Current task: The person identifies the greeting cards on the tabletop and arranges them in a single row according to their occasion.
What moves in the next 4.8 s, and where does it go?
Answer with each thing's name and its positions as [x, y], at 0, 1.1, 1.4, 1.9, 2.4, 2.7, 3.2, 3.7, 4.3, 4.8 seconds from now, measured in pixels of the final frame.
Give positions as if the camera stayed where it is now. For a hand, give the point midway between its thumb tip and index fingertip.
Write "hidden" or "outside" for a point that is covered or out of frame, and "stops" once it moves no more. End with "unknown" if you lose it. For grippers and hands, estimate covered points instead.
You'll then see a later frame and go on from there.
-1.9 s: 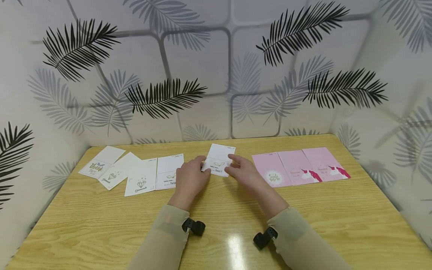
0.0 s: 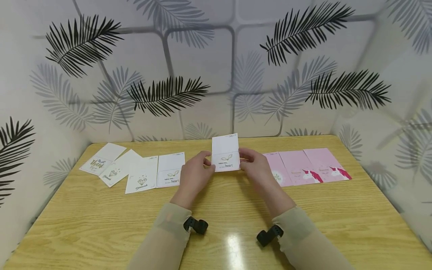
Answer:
white greeting card with gold motif and 'heart' text: [225, 153] [241, 157] [244, 162] [244, 168] [244, 170] stops
left hand: [214, 159] [229, 162] [234, 167] [235, 173] [236, 175] [236, 176] [235, 176] [236, 176] [235, 177] [235, 173]
right hand: [240, 156] [254, 161] [256, 167] [255, 175] [255, 178] [254, 179] [254, 180] [253, 181] [253, 181] [256, 172]

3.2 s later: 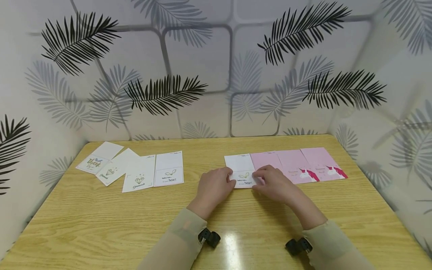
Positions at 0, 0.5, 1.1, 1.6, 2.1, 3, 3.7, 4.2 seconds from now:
left hand: [233, 175] [233, 175] [233, 176] [232, 172] [229, 169] [181, 164] [162, 168] [162, 171]
right hand: [251, 179] [250, 179] [250, 180] [254, 171] [256, 167] [215, 160] [187, 162] [182, 162]

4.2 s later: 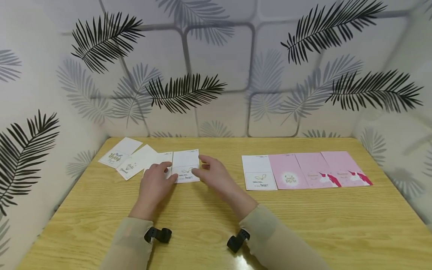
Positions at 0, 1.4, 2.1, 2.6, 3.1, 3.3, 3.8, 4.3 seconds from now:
white greeting card with gold motif and 'heart' text: [186, 167] [186, 166] [185, 163] [186, 160] [209, 155] [220, 154] [230, 162] [230, 169]
left hand: [179, 168] [180, 172] [180, 170] [181, 164] [200, 157] [210, 157] [221, 163] [221, 169]
right hand: [199, 161] [199, 160] [196, 165] [199, 163] [224, 158] [234, 159] [242, 165] [241, 172]

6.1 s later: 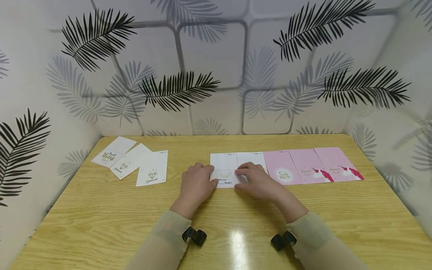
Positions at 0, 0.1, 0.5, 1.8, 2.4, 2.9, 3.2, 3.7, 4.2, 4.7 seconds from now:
left hand: [217, 172] [217, 172] [217, 172] [207, 163] [163, 158] [145, 164] [147, 167] [148, 169] stops

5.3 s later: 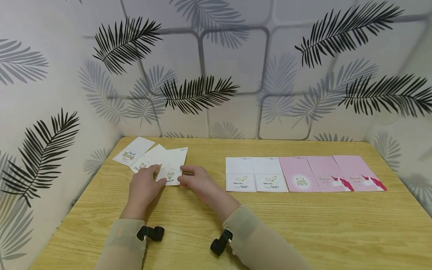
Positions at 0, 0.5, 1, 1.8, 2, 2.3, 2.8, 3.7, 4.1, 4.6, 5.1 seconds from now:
white greeting card with gold diamond: [173, 167] [174, 163] [184, 158] [206, 161] [207, 164] [211, 167] [212, 172] stops
left hand: [168, 170] [166, 167] [177, 161] [196, 163] [199, 165] [201, 168] [204, 172] stops
right hand: [182, 170] [184, 167] [197, 161] [220, 165] [221, 167] [225, 171] [224, 175] [223, 177] stops

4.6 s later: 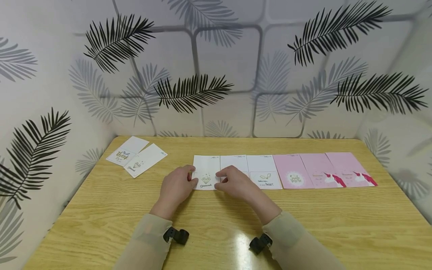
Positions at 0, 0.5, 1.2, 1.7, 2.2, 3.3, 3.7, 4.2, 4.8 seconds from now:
white greeting card with gold diamond: [146, 160] [146, 160] [146, 160] [146, 160] [146, 160] [146, 160] [148, 162] [150, 166] [153, 170]
left hand: [198, 172] [198, 173] [196, 171] [180, 164] [157, 158] [145, 156] [148, 159] [148, 164] [146, 168]
right hand: [217, 178] [217, 178] [216, 174] [208, 168] [186, 166] [168, 169] [169, 169] [166, 171] [167, 173]

